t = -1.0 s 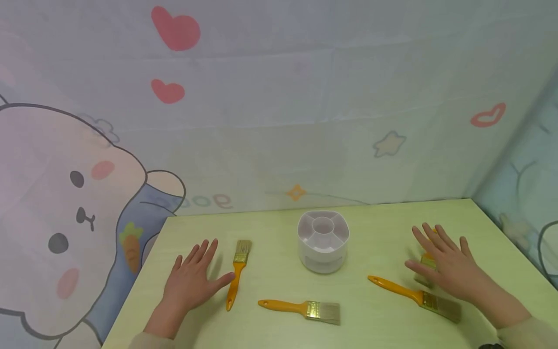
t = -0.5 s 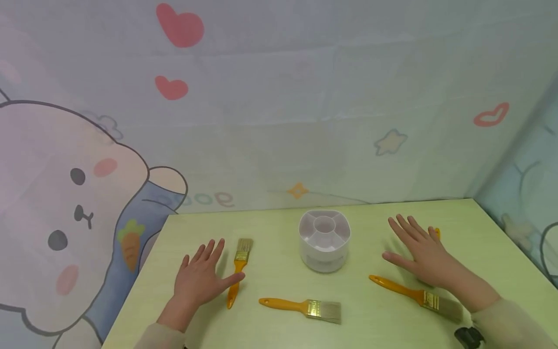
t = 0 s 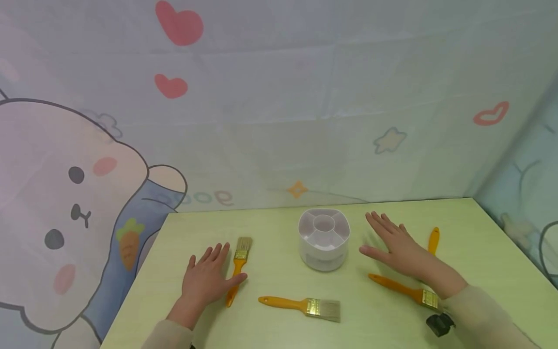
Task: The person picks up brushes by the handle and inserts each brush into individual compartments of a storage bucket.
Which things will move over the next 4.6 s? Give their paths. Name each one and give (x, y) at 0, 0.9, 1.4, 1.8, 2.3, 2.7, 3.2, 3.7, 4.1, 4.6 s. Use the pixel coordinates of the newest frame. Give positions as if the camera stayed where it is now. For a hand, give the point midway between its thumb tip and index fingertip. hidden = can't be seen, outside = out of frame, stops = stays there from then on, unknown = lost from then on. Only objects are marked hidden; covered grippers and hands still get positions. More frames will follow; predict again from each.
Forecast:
paintbrush with orange handle: (239, 266) (239, 265) (240, 265) (246, 267) (246, 269) (247, 269) (249, 271) (250, 270) (250, 264) (256, 248)
left hand: (238, 254) (240, 258) (243, 257) (248, 260) (249, 262) (249, 263) (249, 264) (251, 264) (250, 260) (256, 245)
right hand: (357, 229) (338, 226) stops

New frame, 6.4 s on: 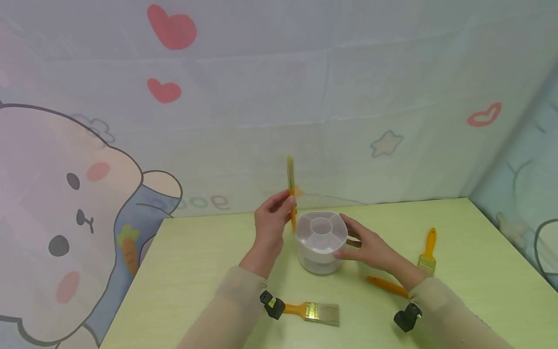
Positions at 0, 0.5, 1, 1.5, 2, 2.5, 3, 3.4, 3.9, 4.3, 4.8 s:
paintbrush with orange handle: (292, 194) (298, 200) (300, 206) (296, 210) (298, 213) (305, 224) stops
left hand: (290, 193) (295, 198) (296, 205) (294, 211) (296, 214) (297, 214) (295, 214) (293, 223) (296, 250) (295, 268) (298, 290)

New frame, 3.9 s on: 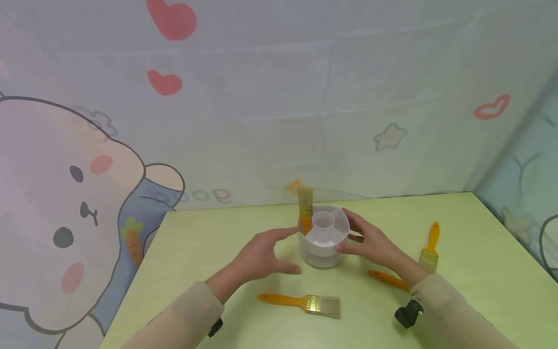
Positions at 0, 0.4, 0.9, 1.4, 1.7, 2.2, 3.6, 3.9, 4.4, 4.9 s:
paintbrush with orange handle: (301, 302) (301, 302) (301, 302) (301, 302) (301, 302) (300, 301) (309, 283) (309, 267) (311, 230) (318, 203)
left hand: (297, 244) (296, 262) (299, 283) (298, 292) (298, 294) (299, 293) (307, 276) (309, 263) (308, 228) (314, 203)

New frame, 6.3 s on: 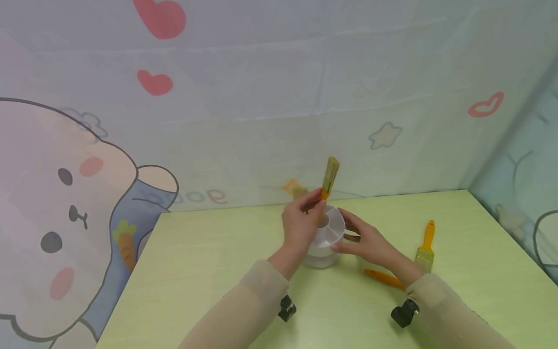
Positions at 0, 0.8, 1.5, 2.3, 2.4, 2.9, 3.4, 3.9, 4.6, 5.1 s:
paintbrush with orange handle: (323, 196) (327, 203) (328, 214) (325, 220) stops
left hand: (320, 194) (322, 202) (322, 205) (305, 196) (300, 197) (285, 209) (282, 218) (284, 226) (294, 232) (298, 231)

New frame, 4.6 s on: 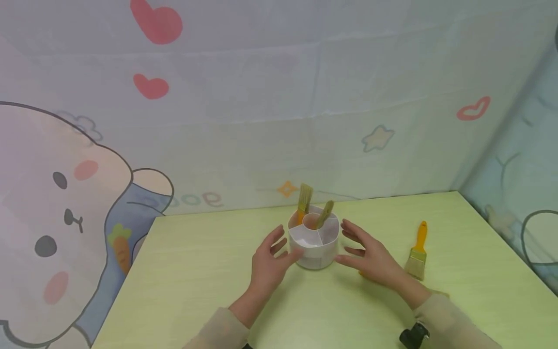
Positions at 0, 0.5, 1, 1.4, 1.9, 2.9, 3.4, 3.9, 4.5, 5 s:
paintbrush with orange handle: (418, 249) (418, 249) (418, 249) (418, 249) (418, 249) (413, 246) (408, 243) (402, 245) (401, 242) (398, 240)
right hand: (334, 235) (354, 237) (377, 236) (395, 231) (404, 233) (405, 240) (400, 242) (398, 243) stops

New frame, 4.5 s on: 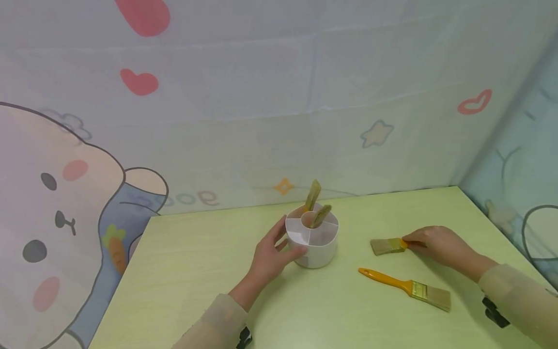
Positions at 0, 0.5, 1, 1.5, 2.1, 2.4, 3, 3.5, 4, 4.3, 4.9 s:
paintbrush with orange handle: (403, 243) (399, 241) (382, 231) (364, 227) (346, 222) (333, 220) (315, 219) (310, 221) (312, 226) (312, 228) (308, 231)
right hand: (397, 240) (394, 238) (376, 228) (358, 223) (341, 219) (330, 219) (317, 217) (314, 220) (316, 225) (316, 228) (314, 232)

